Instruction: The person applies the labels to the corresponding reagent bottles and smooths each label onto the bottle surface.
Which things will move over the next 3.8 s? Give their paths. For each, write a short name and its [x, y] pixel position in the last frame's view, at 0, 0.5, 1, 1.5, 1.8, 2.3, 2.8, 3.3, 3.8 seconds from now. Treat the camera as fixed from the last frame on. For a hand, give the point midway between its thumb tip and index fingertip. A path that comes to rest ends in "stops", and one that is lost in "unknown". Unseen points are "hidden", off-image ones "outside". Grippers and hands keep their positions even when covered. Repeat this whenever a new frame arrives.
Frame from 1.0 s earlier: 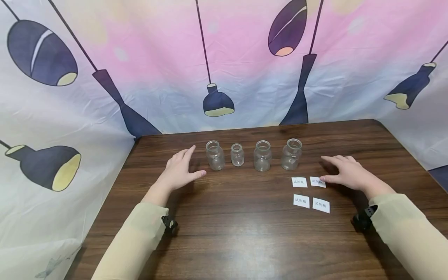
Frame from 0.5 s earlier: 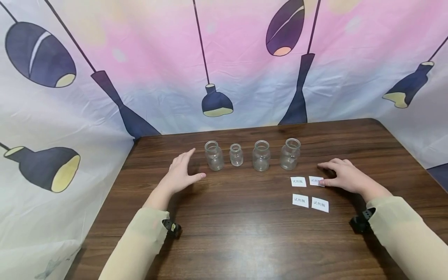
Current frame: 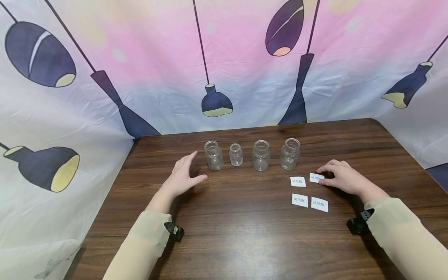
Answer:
white printed adhesive label: [317, 178] [316, 178] [316, 178] [316, 178] [316, 177] [312, 176] [304, 175] [290, 174] [275, 174]
left hand: [196, 163] [197, 164] [198, 165] [201, 167] [203, 168] [208, 170] [211, 174] [220, 175] [231, 175]
right hand: [313, 177] [313, 179] [313, 179] [314, 179] [313, 178] [309, 177] [301, 177] [286, 176] [271, 175]

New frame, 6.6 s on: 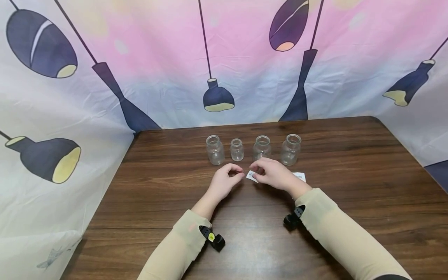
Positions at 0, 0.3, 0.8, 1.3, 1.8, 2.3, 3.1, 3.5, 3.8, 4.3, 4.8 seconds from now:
white printed adhesive label: [253, 177] [253, 177] [254, 176] [250, 174] [248, 173] [245, 174] [244, 175] [245, 172] [246, 171] [251, 170] [259, 167]
blank white label backing paper: hidden hidden hidden hidden hidden hidden hidden hidden [241, 173] [232, 174] [220, 173]
left hand: [237, 173] [236, 174] [236, 174] [236, 174] [235, 175] [237, 176] [237, 176] [233, 176] [230, 177] [221, 178] [208, 178]
right hand: [246, 172] [247, 174] [247, 178] [244, 175] [243, 174] [240, 175] [240, 175] [246, 173] [248, 172] [254, 170] [262, 167]

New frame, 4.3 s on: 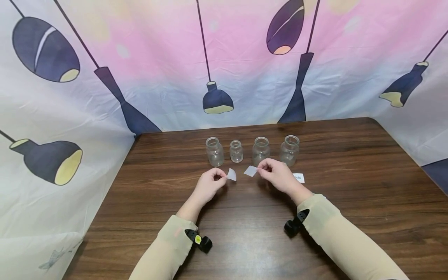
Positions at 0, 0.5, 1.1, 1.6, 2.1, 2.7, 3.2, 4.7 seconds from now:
white printed adhesive label: [251, 171] [258, 168] [268, 165] [267, 165] [266, 164] [265, 165] [268, 167] [288, 163]
blank white label backing paper: [232, 175] [219, 174] [215, 180] stops
left hand: [220, 179] [208, 180] [212, 172] [242, 174] [256, 167] [260, 165] [262, 165] [279, 166]
right hand: [253, 170] [261, 168] [271, 166] [270, 165] [267, 165] [263, 170] [266, 165] [289, 161]

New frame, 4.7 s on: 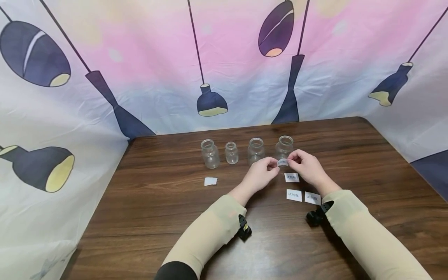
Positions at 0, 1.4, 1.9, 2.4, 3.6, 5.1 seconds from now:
left hand: [274, 166] [275, 163] [274, 163] [274, 163] [275, 156] [276, 152]
right hand: [284, 161] [287, 158] [286, 160] [286, 159] [287, 151] [290, 152]

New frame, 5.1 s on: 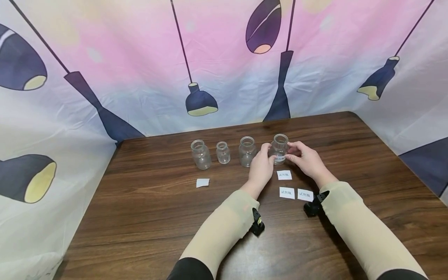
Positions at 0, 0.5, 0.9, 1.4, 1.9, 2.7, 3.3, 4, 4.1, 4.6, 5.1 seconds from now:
white printed adhesive label: [305, 195] [305, 195] [305, 195] [305, 195] [305, 195] [305, 195] [305, 195] [306, 192] [306, 189] [305, 187] [304, 183]
left hand: [267, 151] [267, 153] [267, 152] [269, 153] [266, 152] [266, 162] [264, 171] [257, 175] stops
right hand: [282, 149] [282, 151] [281, 151] [280, 152] [282, 151] [282, 168] [289, 176] [297, 190] [298, 188] [300, 188] [299, 183]

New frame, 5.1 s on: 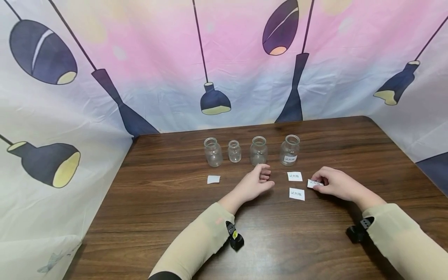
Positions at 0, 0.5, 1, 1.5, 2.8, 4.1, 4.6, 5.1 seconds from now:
white printed adhesive label: [315, 185] [299, 177] [276, 173] [269, 172] [262, 174] [265, 170] [262, 167] [258, 168]
left hand: [267, 174] [266, 174] [262, 172] [259, 175] [254, 175] [225, 179] [231, 174] [249, 171]
right hand: [309, 185] [292, 177] [270, 174] [262, 173] [257, 173] [265, 168] [262, 166] [257, 166]

